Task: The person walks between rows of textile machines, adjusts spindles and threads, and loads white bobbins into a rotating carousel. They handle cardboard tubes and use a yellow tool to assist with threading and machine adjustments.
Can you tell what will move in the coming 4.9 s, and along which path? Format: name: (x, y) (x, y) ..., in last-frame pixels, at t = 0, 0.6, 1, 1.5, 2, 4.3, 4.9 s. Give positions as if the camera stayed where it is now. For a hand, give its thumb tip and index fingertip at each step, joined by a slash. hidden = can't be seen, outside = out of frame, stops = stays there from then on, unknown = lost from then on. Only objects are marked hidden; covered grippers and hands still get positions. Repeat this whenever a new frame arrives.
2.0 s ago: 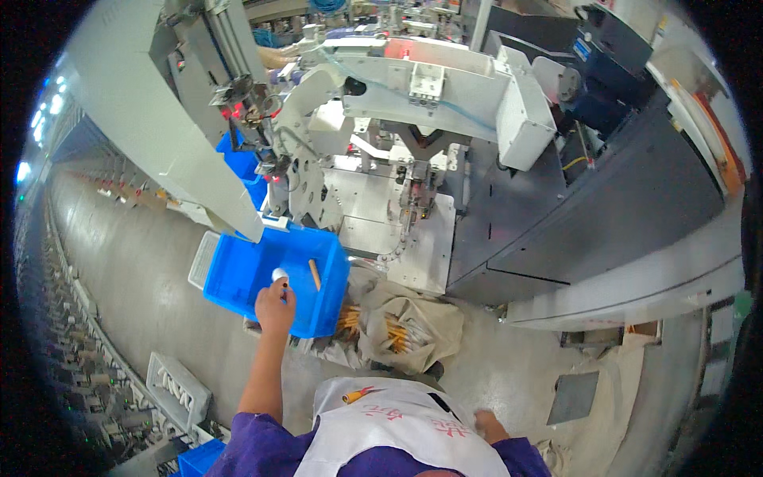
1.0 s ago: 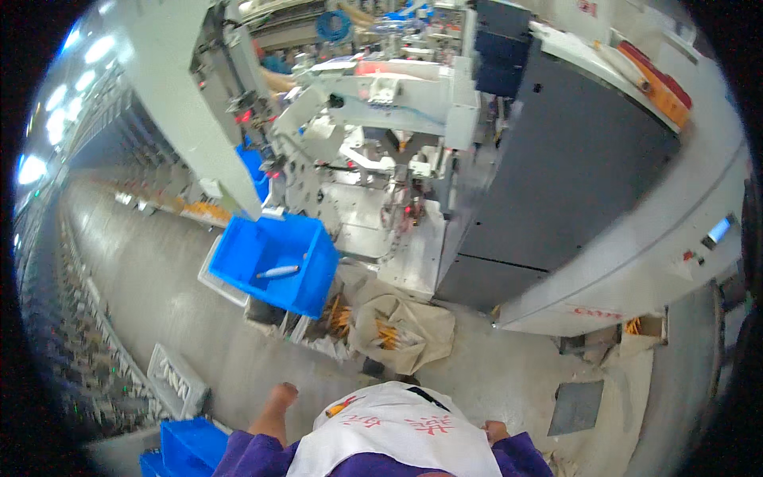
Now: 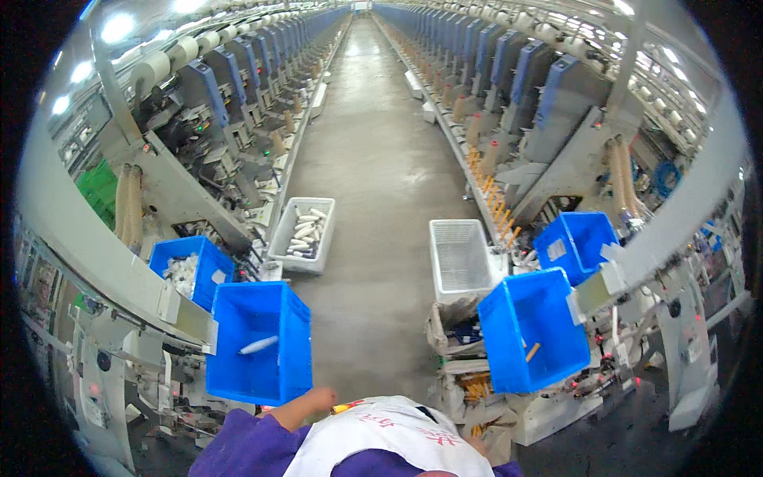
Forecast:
left hand: (335, 403)/(333, 402) (335, 335)/(332, 338) (321, 312)/(317, 319) (358, 167)/(357, 169) (357, 157)/(355, 162) (352, 72)/(351, 74) (359, 50)/(359, 52)
right hand: (465, 434)/(462, 434) (466, 308)/(462, 308) (425, 225)/(423, 225) (467, 233)/(467, 236) (432, 110)/(430, 113) (377, 15)/(376, 10) (374, 16)/(374, 12)

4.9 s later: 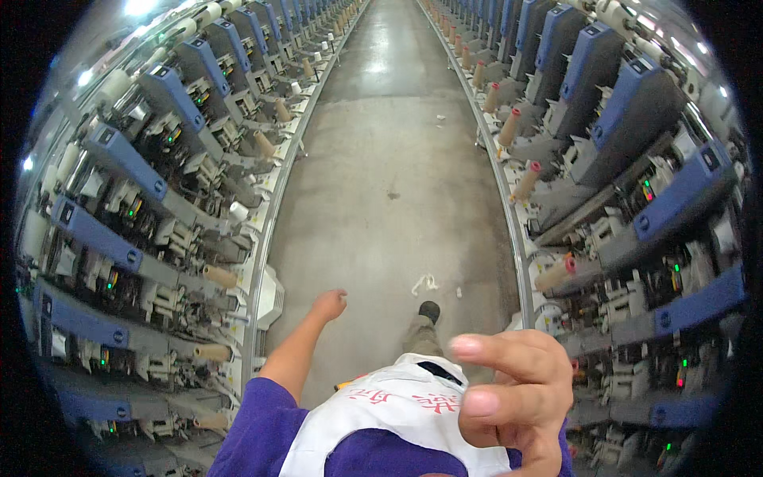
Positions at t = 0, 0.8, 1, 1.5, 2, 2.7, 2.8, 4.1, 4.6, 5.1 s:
left hand: (343, 305)/(343, 298) (331, 229)/(329, 234) (353, 130)/(352, 132) (356, 123)/(355, 128) (361, 80)/(359, 83) (376, 56)/(374, 59) (376, 56)/(374, 59) (387, 29)/(386, 31) (397, 11)/(396, 13) (391, 15)/(389, 16)
right hand: (472, 393)/(495, 471) (411, 7)/(406, 1) outside outside outside outside outside (411, 7)/(412, 8) (419, 1)/(419, 1) outside

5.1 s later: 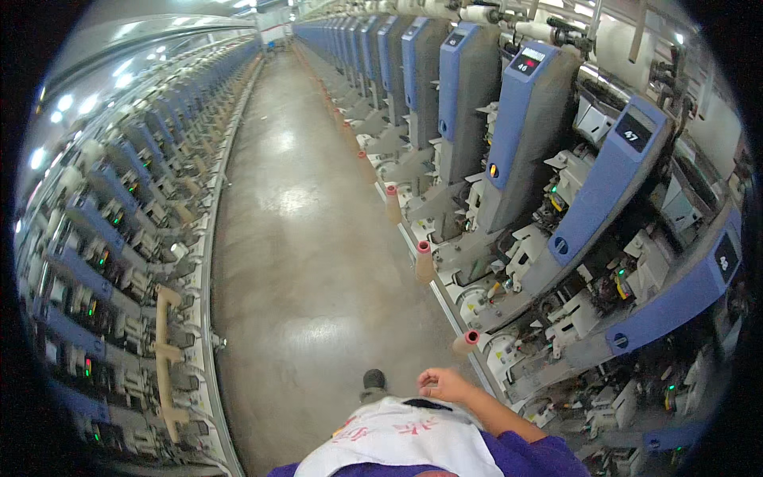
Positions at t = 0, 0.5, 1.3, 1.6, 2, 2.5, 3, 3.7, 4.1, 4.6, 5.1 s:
white yarn cone with red tip: (540, 32) (540, 32) (540, 32) (540, 32) (557, 37) (554, 29) (554, 31) (557, 34) (555, 33) (534, 31) (534, 31)
metal cradle arm with handle: hidden hidden (556, 28) (556, 28) (567, 32) stops
left hand: (323, 449)/(321, 449) (307, 286)/(306, 283) (432, 157)/(441, 156) (505, 57)/(514, 45) (552, 38)/(554, 25) (541, 34)/(546, 22) (550, 36)/(553, 21) (551, 27)/(549, 22) (547, 20)/(546, 21) (528, 26)/(532, 34) (496, 109)/(495, 109)
right hand: (417, 391)/(416, 389) (404, 312)/(398, 314) (515, 93)/(527, 117) (540, 16)/(554, 10) (577, 28)/(575, 26) (572, 19)/(574, 18) (570, 20)/(574, 20) (572, 18)/(573, 18) (570, 17)/(576, 19) (570, 17)/(576, 19) (568, 24)/(570, 23)

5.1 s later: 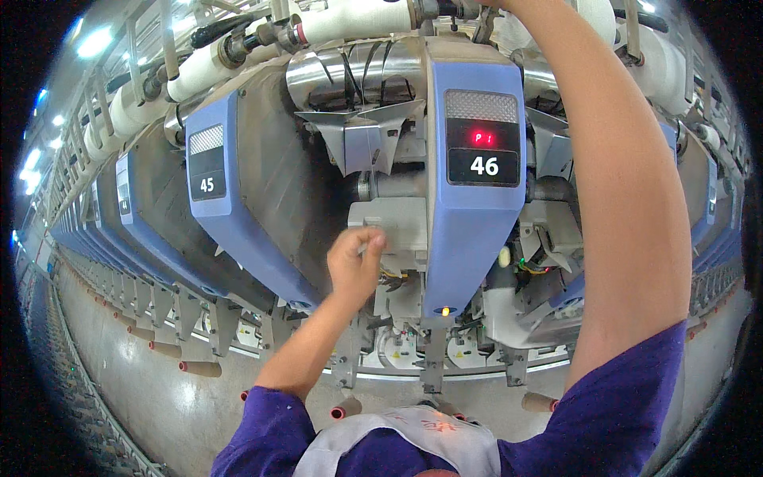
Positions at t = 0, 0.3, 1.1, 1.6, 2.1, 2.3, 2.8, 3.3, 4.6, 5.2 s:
left hand: (381, 239)/(378, 239) (386, 297)/(383, 290) (374, 424)/(375, 417) (370, 437)/(371, 431) (372, 436)/(373, 431) (375, 436)/(376, 431) (373, 449)/(374, 444) (339, 464)/(340, 462) outside (127, 393)/(130, 395)
right hand: outside outside (448, 30)/outside (444, 314)/(454, 316) (444, 302)/(446, 309) (444, 307)/(454, 310) (449, 413)/(457, 409) (397, 416)/(399, 408) (206, 378)/(212, 375) (165, 350)/(170, 349)

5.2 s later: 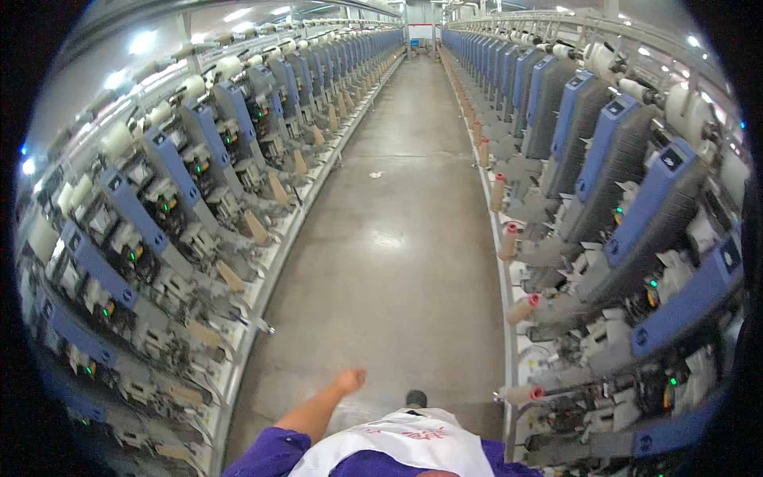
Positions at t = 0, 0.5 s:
left hand: (363, 378)/(363, 374) (322, 353)/(321, 358)
right hand: (478, 446)/(481, 452) (456, 314)/(459, 316)

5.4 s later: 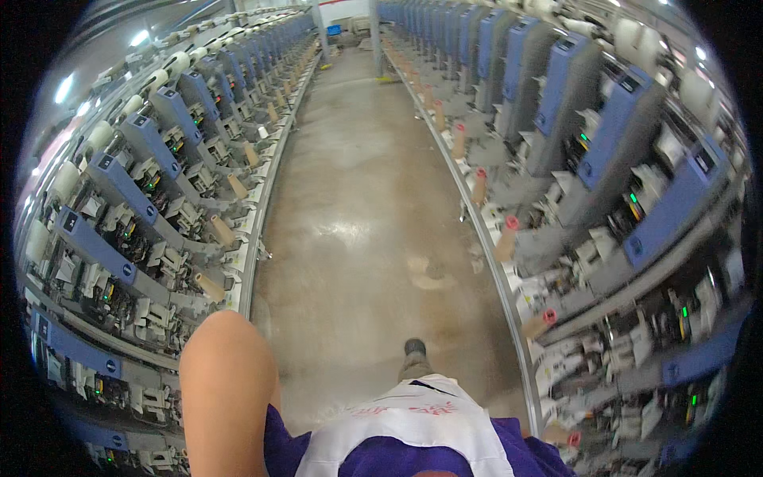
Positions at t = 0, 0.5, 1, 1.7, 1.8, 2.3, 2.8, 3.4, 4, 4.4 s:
yellow plastic tube: hidden hidden hidden hidden hidden hidden (330, 77) (317, 52) (278, 73) (274, 85)
right hand: (503, 427)/(505, 428) (424, 224)/(428, 230) (445, 219)/(447, 221) (386, 112)/(385, 115) (388, 119)/(389, 123) (410, 112)/(412, 114) (362, 77)/(361, 79) (318, 52)/(317, 53) (300, 62)/(300, 64) (302, 64)/(302, 65)

